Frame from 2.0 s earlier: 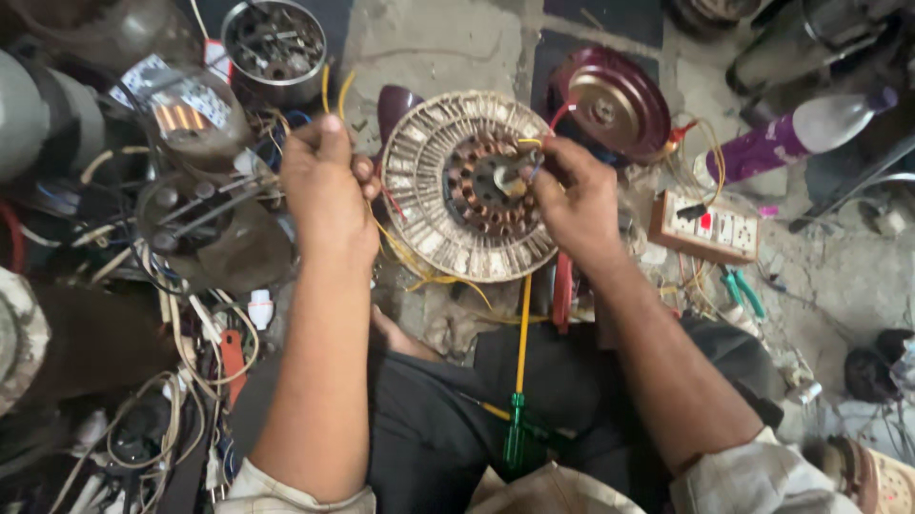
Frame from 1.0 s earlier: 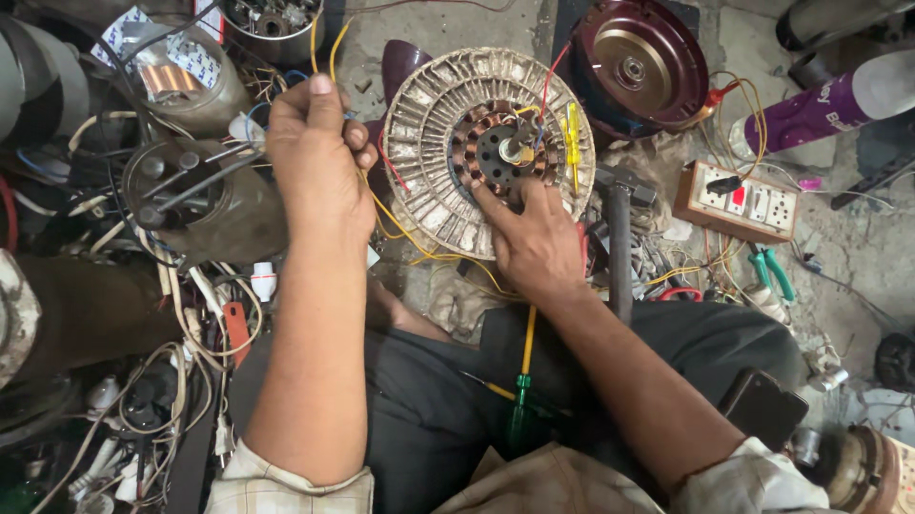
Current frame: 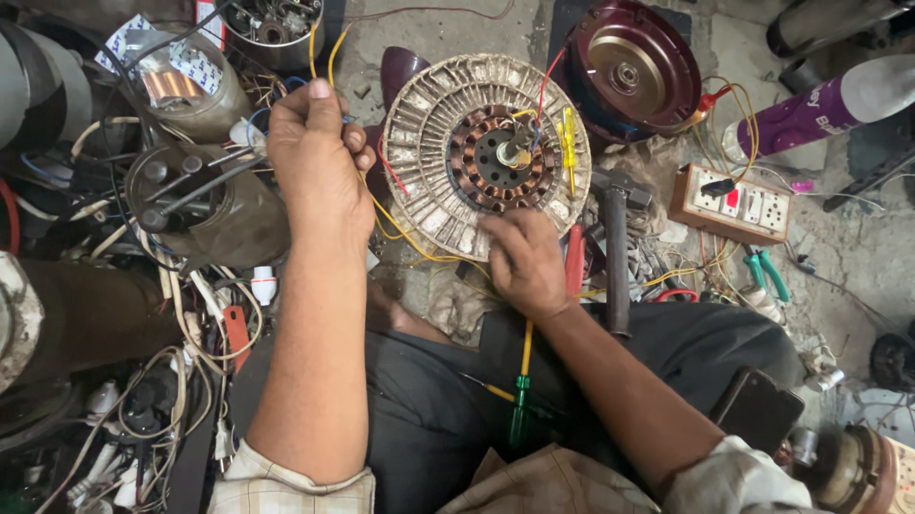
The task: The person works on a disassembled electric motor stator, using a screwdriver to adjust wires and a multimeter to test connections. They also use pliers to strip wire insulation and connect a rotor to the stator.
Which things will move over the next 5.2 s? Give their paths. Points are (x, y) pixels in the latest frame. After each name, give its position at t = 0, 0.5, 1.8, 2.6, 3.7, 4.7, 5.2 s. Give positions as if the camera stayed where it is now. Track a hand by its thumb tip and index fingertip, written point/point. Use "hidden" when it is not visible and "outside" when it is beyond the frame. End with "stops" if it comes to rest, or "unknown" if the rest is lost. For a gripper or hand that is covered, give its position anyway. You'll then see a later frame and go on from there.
small yellow tester screwdriver: (569, 144) (569, 144) (566, 125) (548, 195) (541, 211) (537, 207) (534, 208)
yellow test lead wire: (312, 54) (312, 53) (319, 46) (324, 50) (327, 56) stops
yellow test lead wire: (332, 56) (332, 54) (339, 53) (346, 55) stops
left hand: (319, 84)/(323, 93) (319, 83)/(323, 93) (326, 81)/(329, 85) (332, 82)/(337, 86) (333, 87)/(339, 89) stops
right hand: (490, 236)/(480, 219) (483, 221)/(472, 187) (560, 143)/(575, 153) (499, 192)/(510, 184) (491, 201)/(503, 200) (488, 199)/(496, 196) (484, 197)/(495, 193)

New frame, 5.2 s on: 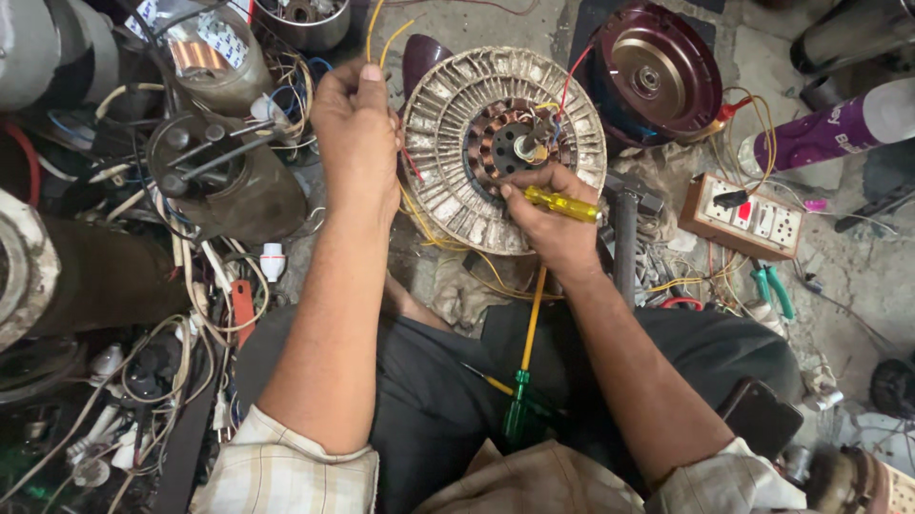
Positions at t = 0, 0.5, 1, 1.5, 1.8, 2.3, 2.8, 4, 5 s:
small yellow tester screwdriver: (555, 203) (553, 201) (551, 204) (569, 206) (572, 204) (567, 201) (577, 200) (623, 197) (587, 164)
yellow test lead wire: (369, 37) (372, 38) (371, 43) (368, 38) (368, 39) (369, 37) (366, 36) (376, 36) (446, 176)
yellow test lead wire: (390, 40) (392, 41) (391, 48) (390, 43) (390, 42) (390, 40) (388, 40) (396, 39) (467, 180)
left hand: (372, 68)/(378, 74) (374, 66)/(379, 72) (374, 71)/(380, 74) (372, 67)/(378, 74) (372, 66)/(378, 73) (370, 67)/(375, 71) (371, 64)/(375, 68) (379, 66)/(381, 68) (447, 221)/(457, 223)
right hand: (506, 188)/(517, 186) (505, 188)/(514, 186) (504, 192)/(512, 189) (517, 198)/(533, 196) (519, 197)/(536, 196) (513, 196)/(527, 194) (518, 194)/(537, 195) (569, 198)/(580, 183) (460, 260)/(464, 245)

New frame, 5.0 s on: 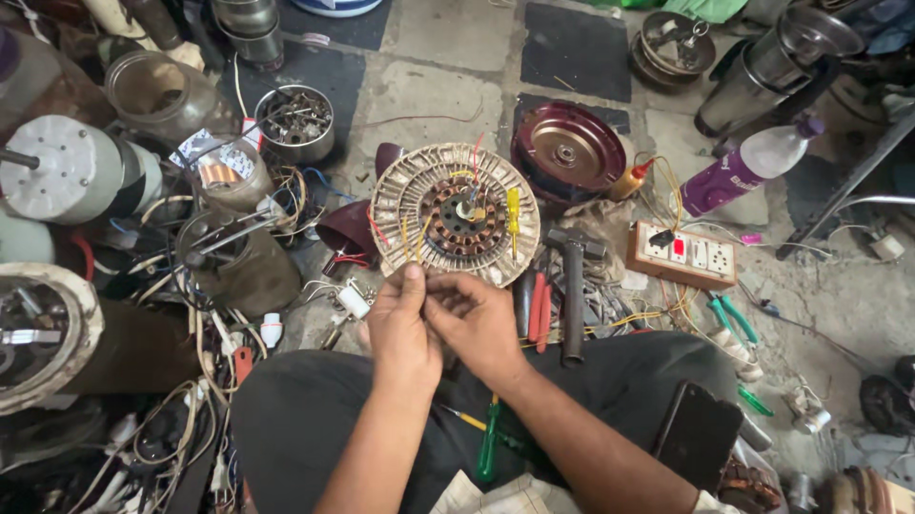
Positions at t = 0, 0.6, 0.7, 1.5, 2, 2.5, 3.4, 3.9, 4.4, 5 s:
yellow test lead wire: (422, 238) (541, 256) (530, 267) (474, 215) (460, 223) (457, 229) (531, 173) (523, 170) stops
left hand: (411, 272)/(419, 273) (402, 232)/(391, 229) (406, 238)/(396, 235) (408, 238)/(397, 234) (409, 240)/(397, 237) (406, 240)/(396, 237) (409, 241)/(397, 237) stops
right hand: (426, 302)/(427, 290) (539, 285)/(534, 268) (532, 295)/(528, 278) (474, 254)/(470, 232) (465, 261)/(459, 244) (461, 267)/(454, 249) (533, 210)/(533, 193) (525, 205)/(524, 192) stops

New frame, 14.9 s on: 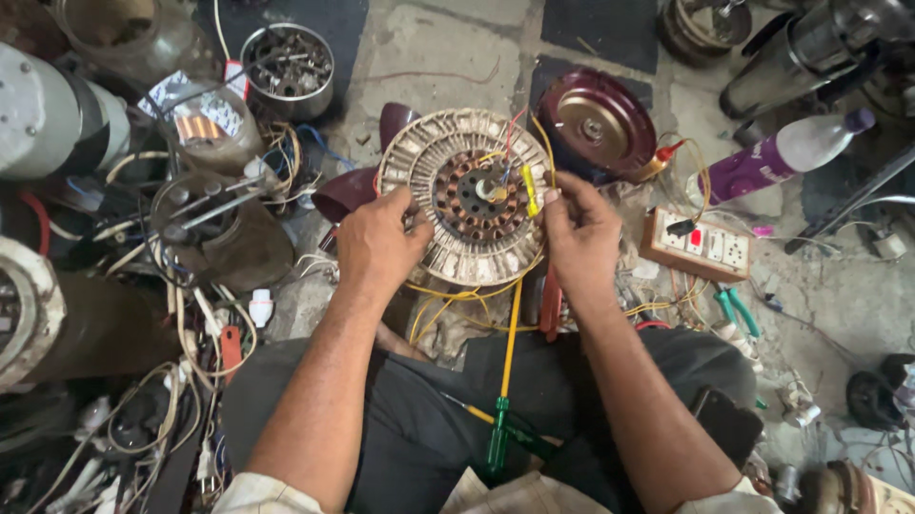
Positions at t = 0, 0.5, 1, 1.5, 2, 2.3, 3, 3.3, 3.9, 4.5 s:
yellow test lead wire: (433, 213) (458, 167) stops
yellow test lead wire: (549, 151) (558, 146) (560, 151) (560, 150) (559, 151) (559, 152) (556, 151) (557, 152) (565, 179) (543, 219)
left hand: (427, 218)/(411, 210) (436, 189)/(428, 185) stops
right hand: (548, 194)/(549, 177) (557, 193)/(556, 174) (561, 192)/(562, 175) (560, 194)/(560, 177) (559, 193)/(558, 177) (556, 194)/(555, 176) (555, 195)/(555, 177) (556, 194)/(555, 176) (563, 220)/(561, 200) (541, 239)/(542, 220)

